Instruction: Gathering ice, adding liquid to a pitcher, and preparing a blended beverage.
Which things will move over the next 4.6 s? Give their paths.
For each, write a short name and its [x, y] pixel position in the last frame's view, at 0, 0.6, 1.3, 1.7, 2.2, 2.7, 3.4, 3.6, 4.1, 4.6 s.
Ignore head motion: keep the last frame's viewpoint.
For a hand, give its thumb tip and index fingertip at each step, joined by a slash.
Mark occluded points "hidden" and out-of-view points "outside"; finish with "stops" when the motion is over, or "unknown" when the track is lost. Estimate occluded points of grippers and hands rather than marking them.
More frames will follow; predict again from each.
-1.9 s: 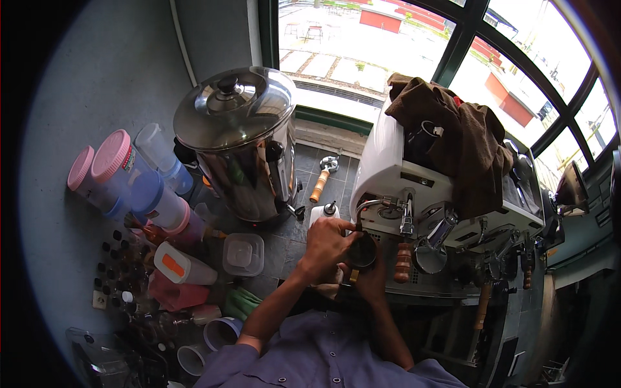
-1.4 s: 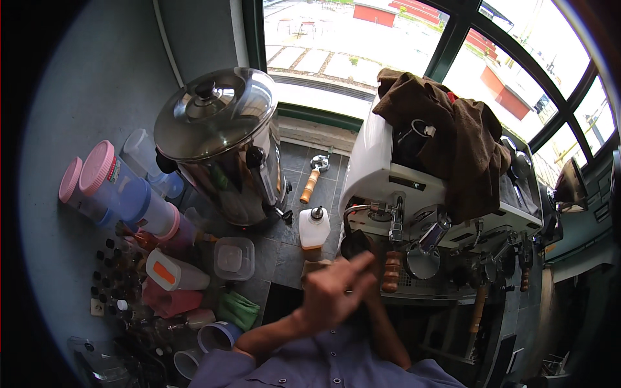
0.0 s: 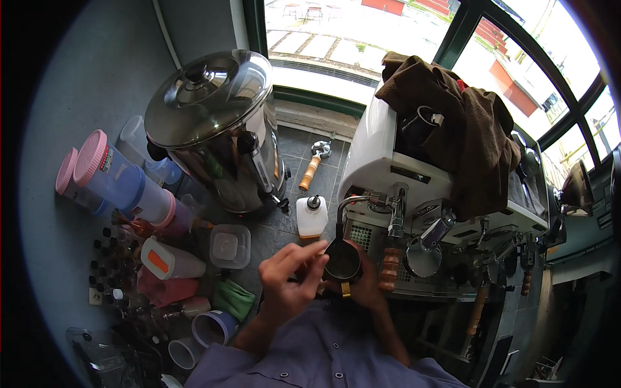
wooden steam lever: [389, 269] [389, 269] [392, 265] [394, 265] [401, 261] stops
left hand: [328, 259]/[322, 235] [390, 306]/[403, 282] [381, 300]/[399, 273] [386, 300]/[399, 275] [406, 291]/[412, 267] [380, 297]/[368, 271] [298, 264]/[334, 242] [298, 259]/[335, 241] [309, 250]/[334, 239] [338, 232]/[343, 224]

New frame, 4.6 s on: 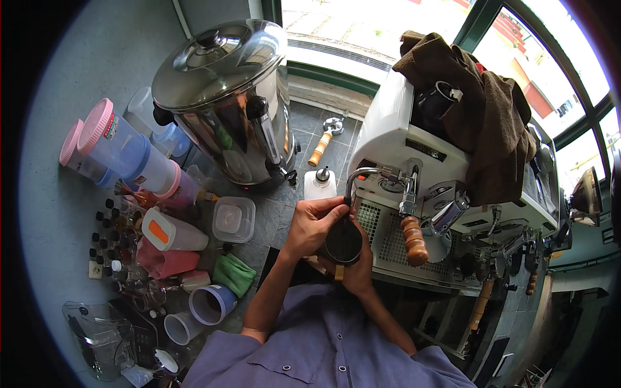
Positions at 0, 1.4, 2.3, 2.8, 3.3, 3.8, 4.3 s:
right hand: [319, 258]/[349, 219] [320, 244]/[349, 209] [316, 250]/[348, 209] stops

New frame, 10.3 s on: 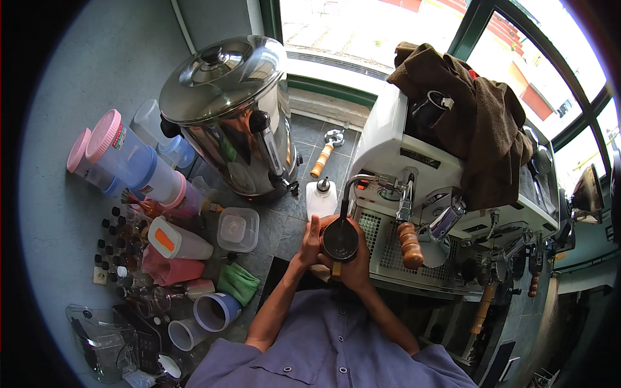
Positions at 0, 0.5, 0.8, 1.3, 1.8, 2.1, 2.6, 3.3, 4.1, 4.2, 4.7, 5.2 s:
wooden steam lever: [409, 245] [409, 245] [409, 245] [410, 244] [411, 243] [411, 242] [410, 242] [409, 242] [404, 248] [400, 252] stops
left hand: [312, 216]/[344, 218] [311, 216]/[344, 218] [305, 213]/[327, 203] [411, 277]/[415, 253] [419, 268]/[424, 255] [418, 267]/[424, 257] unknown

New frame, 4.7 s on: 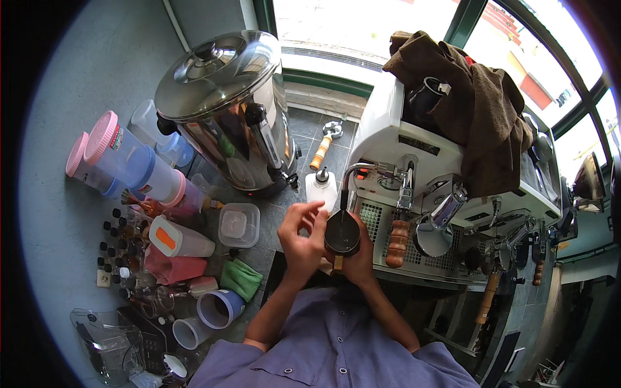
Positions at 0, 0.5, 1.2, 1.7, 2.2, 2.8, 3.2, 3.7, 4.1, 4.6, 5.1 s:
metal pitcher with gold handle: [342, 234] [339, 235] [323, 250] [319, 275] [333, 279] [326, 275] [312, 321] [305, 387] outside [268, 387] [240, 349]
curved steel steam wand: [344, 191] [344, 189] [342, 188] [345, 191] [358, 189] [364, 197] stops
left hand: [322, 213]/[321, 202] [343, 202]/[341, 190] [339, 200]/[339, 188] [342, 206]/[342, 196] [356, 199]/[354, 190] [295, 268]/[303, 255] [299, 332]/[290, 321] outside outside outside [246, 364]/[230, 362]
right hand: [321, 250]/[347, 215] [316, 252]/[344, 216] [302, 265]/[330, 233] [298, 291]/[325, 258] [309, 292]/[339, 260] [313, 284]/[332, 250] [314, 332]/[299, 302] outside/[285, 383] outside outside/[256, 379] [252, 358]/[225, 341]

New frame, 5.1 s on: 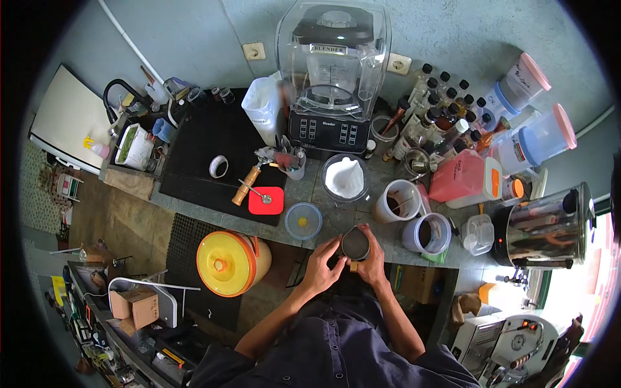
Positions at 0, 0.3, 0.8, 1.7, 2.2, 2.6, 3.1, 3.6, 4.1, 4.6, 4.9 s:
metal pitcher with gold handle: [354, 244] [355, 240] [364, 247] [369, 249] [393, 213] [402, 201] [388, 197] stops
left hand: [344, 258]/[340, 237] [347, 253]/[342, 233] [356, 259]/[353, 220] [366, 268]/[363, 225] [384, 244]/[372, 182] [350, 220]/[329, 168] [329, 176]/[331, 157] [330, 177]/[338, 168] [331, 178]/[342, 167] [346, 177]/[345, 169] [344, 173]/[340, 169]
right hand: [343, 259]/[362, 228] [346, 256]/[361, 222] [357, 262]/[372, 228] [384, 276]/[384, 273] [425, 222]/[425, 237] [431, 206]/[435, 221] [415, 201]/[420, 218] [408, 199]/[413, 215] stops

